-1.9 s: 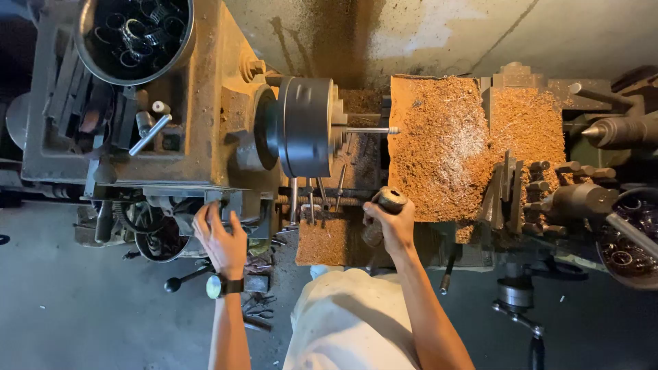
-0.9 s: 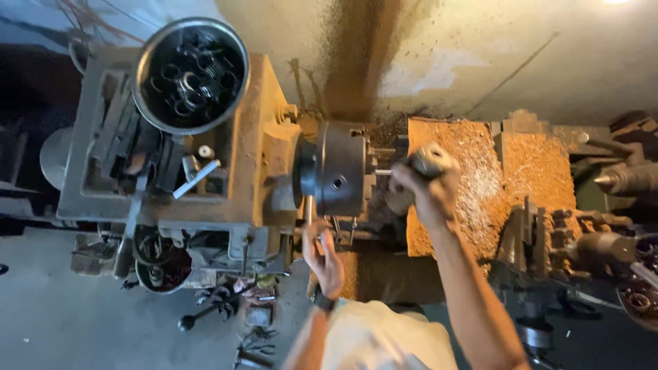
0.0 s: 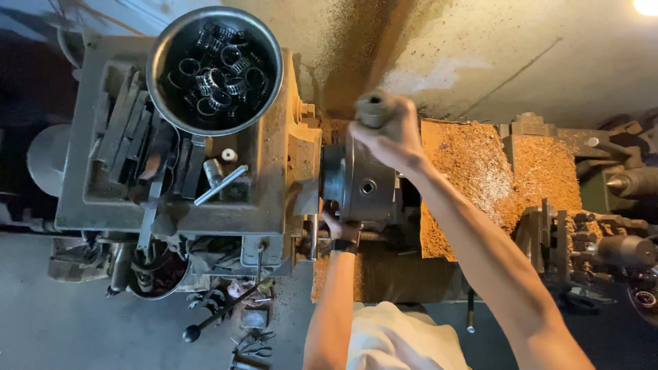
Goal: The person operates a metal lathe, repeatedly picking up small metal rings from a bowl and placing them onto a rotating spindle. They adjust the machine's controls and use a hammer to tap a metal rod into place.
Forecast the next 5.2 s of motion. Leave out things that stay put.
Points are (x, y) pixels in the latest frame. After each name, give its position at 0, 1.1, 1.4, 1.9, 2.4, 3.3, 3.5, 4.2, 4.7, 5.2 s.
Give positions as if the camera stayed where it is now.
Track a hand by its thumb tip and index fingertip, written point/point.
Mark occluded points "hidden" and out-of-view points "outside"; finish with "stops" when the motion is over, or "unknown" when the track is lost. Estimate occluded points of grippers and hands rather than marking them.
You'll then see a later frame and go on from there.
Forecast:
short metal hammer: (374, 111) (434, 259) (436, 262) (435, 260) (437, 259) (463, 292) (447, 295) (392, 101) (382, 105) (437, 223)
round black lathe chuck: (369, 177) (365, 174) (365, 174) (365, 174) (365, 174) (353, 171) (363, 173) (368, 174) (369, 176) (364, 175)
left hand: (325, 199)/(336, 197) (270, 253)/(257, 267) (258, 274)/(249, 253) (369, 263)/(365, 251) (396, 251)/(391, 238) (342, 126)/(330, 135) (343, 171)/(336, 169) (326, 207)/(335, 205) (321, 202)/(337, 190) (340, 239)/(343, 222)
right hand: (356, 124)/(361, 117) (415, 262)/(423, 260) (417, 263)/(427, 261) (418, 263)/(424, 259) (417, 259)/(426, 258) (445, 285)/(450, 282) (431, 291)/(437, 289) (370, 109)/(380, 108) (369, 108)/(375, 101) (411, 228)/(421, 221)

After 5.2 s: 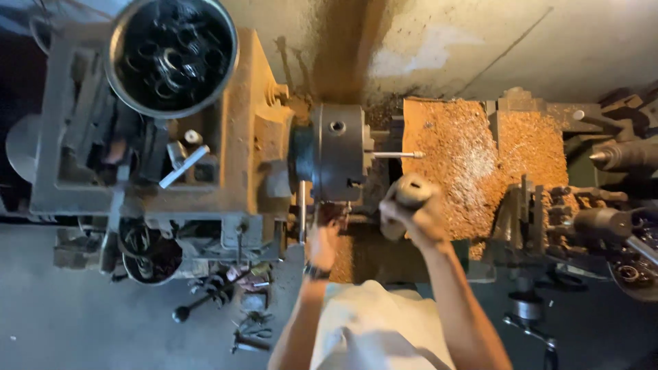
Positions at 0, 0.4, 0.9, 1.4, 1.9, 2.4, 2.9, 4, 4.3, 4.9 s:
short metal hammer: (407, 200) (402, 243) (410, 248) (410, 248) (408, 247) (411, 246) (410, 245) (412, 240) (412, 240) (405, 259)
left hand: (321, 222)/(325, 205) (241, 247)/(232, 256) (243, 253)/(232, 237) (245, 245)/(220, 244) (250, 235)/(245, 253) (243, 238)/(242, 258) (249, 236)/(230, 245) (386, 255)/(382, 243) (377, 252)/(375, 242) (371, 257)/(369, 248)
right hand: (381, 206)/(391, 198) (383, 249)/(392, 246) (390, 250)/(400, 248) (390, 253)/(397, 249) (389, 250)/(396, 247) (393, 249)/(399, 246) (391, 249)/(398, 245) (393, 245)/(397, 241) (392, 244)/(398, 241) (396, 237)/(399, 232)

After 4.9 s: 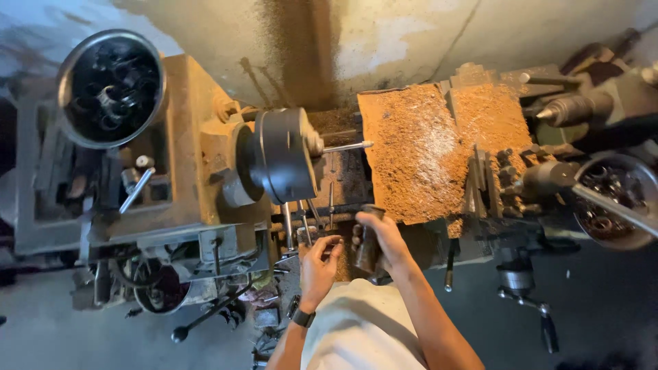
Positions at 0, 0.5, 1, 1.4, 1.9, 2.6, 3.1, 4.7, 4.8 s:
short metal hammer: (368, 242) (477, 302) hidden hidden hidden hidden hidden hidden hidden
left hand: (339, 246)/(338, 237) (383, 237)/(387, 236) (443, 282)/(440, 283) (464, 276)/(460, 274) (470, 274)/(463, 276) (450, 289)/(446, 275) (454, 286)/(453, 283) (296, 225)/(293, 220) (240, 221)/(239, 216)
right hand: (356, 222)/(360, 217) (480, 292)/(469, 289) (563, 269)/(570, 252) (507, 229)/(518, 219) (541, 233)/(549, 220) (494, 266)/(496, 252) (471, 250)/(471, 238) (409, 268)/(407, 266) (383, 261)/(379, 255)

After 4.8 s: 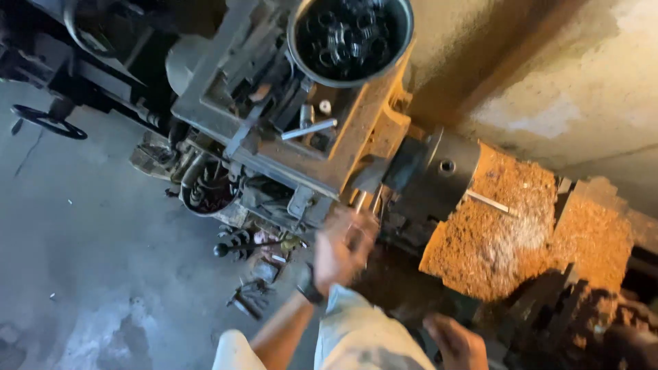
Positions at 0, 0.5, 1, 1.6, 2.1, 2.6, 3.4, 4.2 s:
small black switch lever: (303, 214) (302, 207) (323, 229) hidden hidden (318, 217) stops
small slotted metal ring: hidden hidden hidden outside outside (515, 309) (506, 212) (507, 213)
left hand: (365, 230)/(367, 225) (301, 222)/(293, 228) (337, 231)/(317, 238) outside (487, 366)/(484, 358) (471, 295)/(480, 286) (496, 214)/(511, 202) (505, 213)/(514, 201)
right hand: (433, 330)/(431, 322) (434, 317)/(434, 305) (477, 346)/(478, 341) outside outside (523, 324)/(529, 315) (503, 215)/(504, 207) (507, 215)/(499, 210)

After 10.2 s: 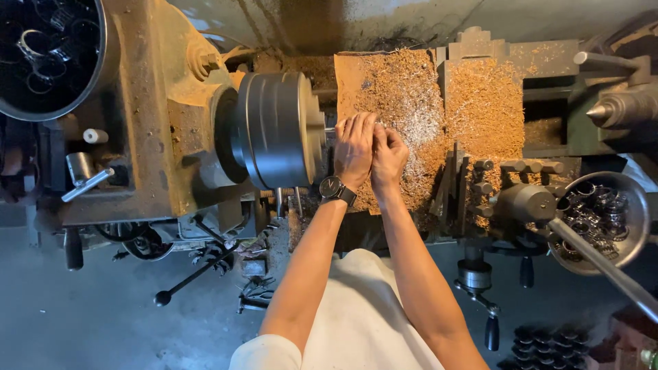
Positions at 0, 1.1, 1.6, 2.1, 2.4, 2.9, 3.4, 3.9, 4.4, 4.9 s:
small slotted metal ring: (378, 123) (399, 193) (396, 199) (392, 186) (388, 133) (378, 126) stops
left hand: (374, 129)/(373, 111) (379, 201)/(383, 193) (387, 207)/(387, 193) (385, 204)/(389, 188) (383, 147)/(370, 119) (372, 130)/(374, 114) stops
right hand: (378, 126)/(372, 128) (395, 201)/(410, 180) (395, 209)/(409, 189) (396, 190)/(396, 178) (407, 128)/(390, 134) (377, 131)/(371, 129) stops

